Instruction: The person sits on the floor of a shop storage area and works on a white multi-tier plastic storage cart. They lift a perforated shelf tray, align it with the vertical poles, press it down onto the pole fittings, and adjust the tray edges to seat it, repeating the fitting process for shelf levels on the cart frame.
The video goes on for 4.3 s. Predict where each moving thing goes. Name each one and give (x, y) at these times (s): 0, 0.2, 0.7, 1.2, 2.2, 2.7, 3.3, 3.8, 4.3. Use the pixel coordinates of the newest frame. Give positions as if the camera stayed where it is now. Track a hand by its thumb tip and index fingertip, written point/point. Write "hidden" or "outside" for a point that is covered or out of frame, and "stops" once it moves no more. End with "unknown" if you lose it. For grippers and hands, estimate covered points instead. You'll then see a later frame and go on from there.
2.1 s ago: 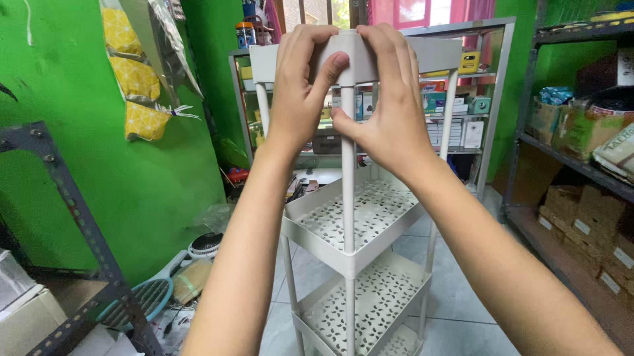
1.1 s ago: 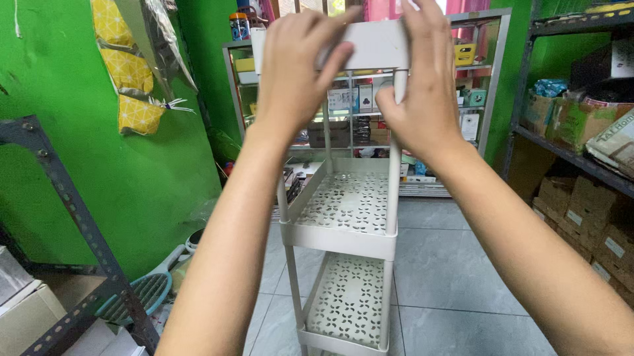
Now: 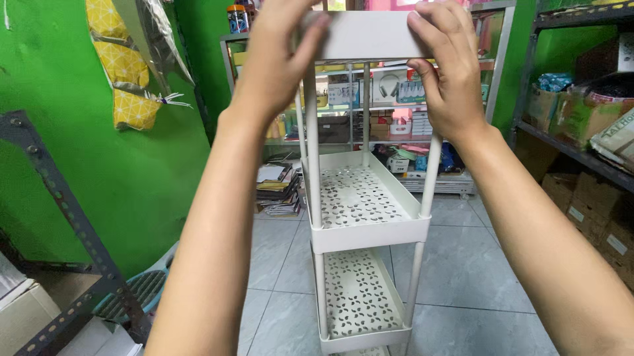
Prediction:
white multi-tier plastic storage cart: (362, 203) (362, 204) (360, 201) (349, 199) (349, 201) (349, 203) (346, 203) (329, 206) (333, 206)
left hand: (323, 21)/outside (295, 27)/(304, 11) (297, 26)/(306, 12) (307, 23)/(309, 6) (316, 25)/(314, 11) (292, 26)/(298, 6) (318, 51)/(308, 29) (339, 47)/(325, 10) unknown
right hand: (411, 58)/(412, 20) (407, 62)/(411, 18) (348, 60)/(340, 11) (353, 64)/(359, 20) (344, 42)/outside (306, 84)/(326, 10) (371, 83)/(380, 45) (409, 63)/(420, 17) (370, 41)/(367, 15)

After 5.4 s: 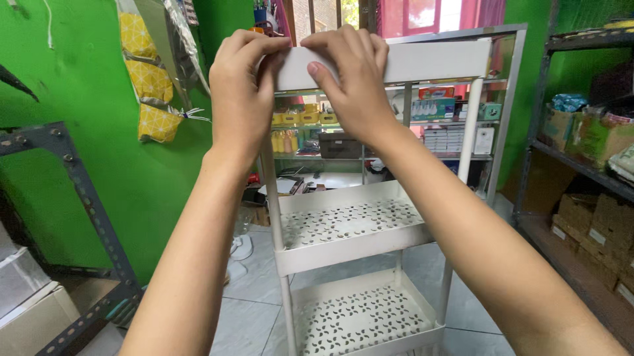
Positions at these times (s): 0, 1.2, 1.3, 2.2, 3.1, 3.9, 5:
white multi-tier plastic storage cart: (359, 225) (350, 227) (348, 227) (347, 228) (377, 223) (364, 221) (356, 221)
left hand: (281, 57)/(284, 42) (317, 55)/(314, 43) (317, 55)/(314, 43) (314, 65)/(311, 44) (347, 76)/(337, 38) (348, 60)/(345, 27) (322, 59)/(320, 41)
right hand: (313, 71)/(315, 50) (339, 70)/(329, 36) (339, 70)/(330, 36) (318, 111)/(328, 36) (423, 83)/(422, 44) (406, 86)/(406, 50) (349, 65)/(331, 40)

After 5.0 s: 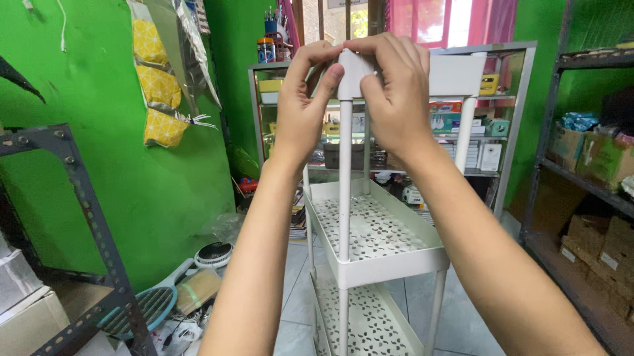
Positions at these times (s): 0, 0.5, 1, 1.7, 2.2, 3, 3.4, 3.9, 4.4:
left hand: (342, 71)/(341, 53) (337, 82)/(335, 62) (347, 97)/(335, 63) (377, 98)/(361, 60) (341, 101)/(336, 67) (281, 153)/(282, 107) (275, 196)/(279, 149) (272, 202)/(277, 148) (276, 182)/(257, 148)
right hand: (370, 78)/(352, 53) (367, 85)/(347, 59) (337, 119)/(358, 50) (415, 122)/(431, 56) (455, 117)/(483, 52) (465, 142)/(493, 87) (458, 182)/(473, 137) (455, 181)/(471, 136) (463, 172)/(476, 136)

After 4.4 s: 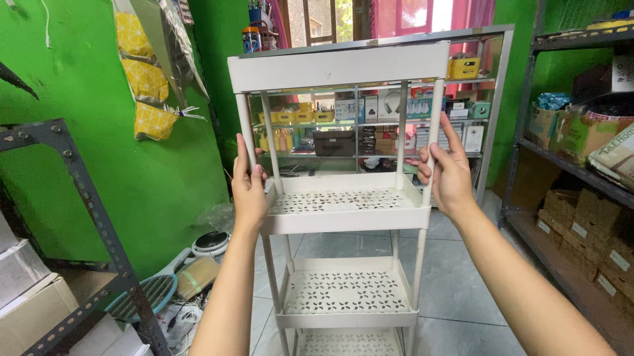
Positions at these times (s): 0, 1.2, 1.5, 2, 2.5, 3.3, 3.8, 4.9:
left hand: (258, 167)/(238, 135) (258, 163)/(240, 135) (262, 157)/(237, 127) (296, 108)/(267, 83) (391, 101)/(375, 54) (334, 89)/(339, 45) (336, 74)/(333, 37) (334, 69)/(325, 41)
right hand: (431, 150)/(443, 115) (427, 158)/(443, 123) (419, 161)/(438, 123) (409, 161)/(430, 117) (403, 143)/(427, 95) (353, 122)/(346, 109) (355, 82)/(338, 100) (358, 87)/(335, 102)

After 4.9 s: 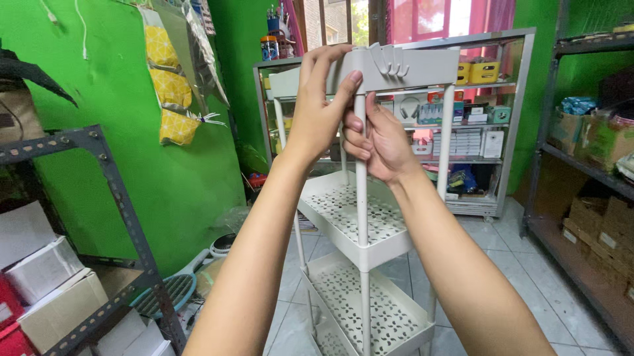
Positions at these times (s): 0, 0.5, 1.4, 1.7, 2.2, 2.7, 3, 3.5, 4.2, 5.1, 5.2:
left hand: (357, 76)/(349, 50) (349, 68)/(336, 41) (360, 117)/(351, 54) (349, 117)/(343, 52) (313, 116)/(304, 58) (352, 114)/(319, 60) (401, 103)/(394, 46) (382, 89)/(403, 38) (436, 104)/(406, 47) (377, 112)/(346, 44) (369, 112)/(336, 46)
right hand: (379, 94)/(356, 107) (367, 88)/(351, 112) (420, 96)/(436, 44) (428, 93)/(430, 49) (407, 97)/(407, 55) (423, 99)/(454, 78) (426, 90)/(410, 103) (430, 83)/(407, 99) (408, 97)/(432, 39) (377, 102)/(376, 49) (371, 101)/(367, 47)

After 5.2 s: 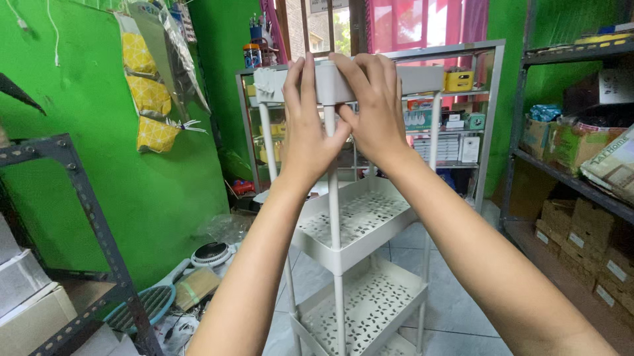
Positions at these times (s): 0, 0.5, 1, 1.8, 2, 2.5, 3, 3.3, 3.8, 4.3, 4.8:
left hand: (342, 118)/(307, 56) (324, 123)/(295, 57) (286, 123)/(263, 61) (289, 110)/(297, 68) (273, 111)/(280, 71) (282, 116)/(300, 76) (375, 107)/(382, 66) (417, 101)/(417, 56) (433, 97)/(440, 50) (424, 98)/(445, 54) (423, 95)/(437, 54)
right hand: (344, 108)/(336, 56) (334, 100)/(322, 48) (335, 101)/(335, 53) (359, 101)/(365, 59) (343, 103)/(352, 60) (344, 105)/(341, 60) (388, 103)/(403, 60) (418, 104)/(443, 59) (443, 96)/(433, 105) (445, 90)/(425, 107) (451, 97)/(431, 102)

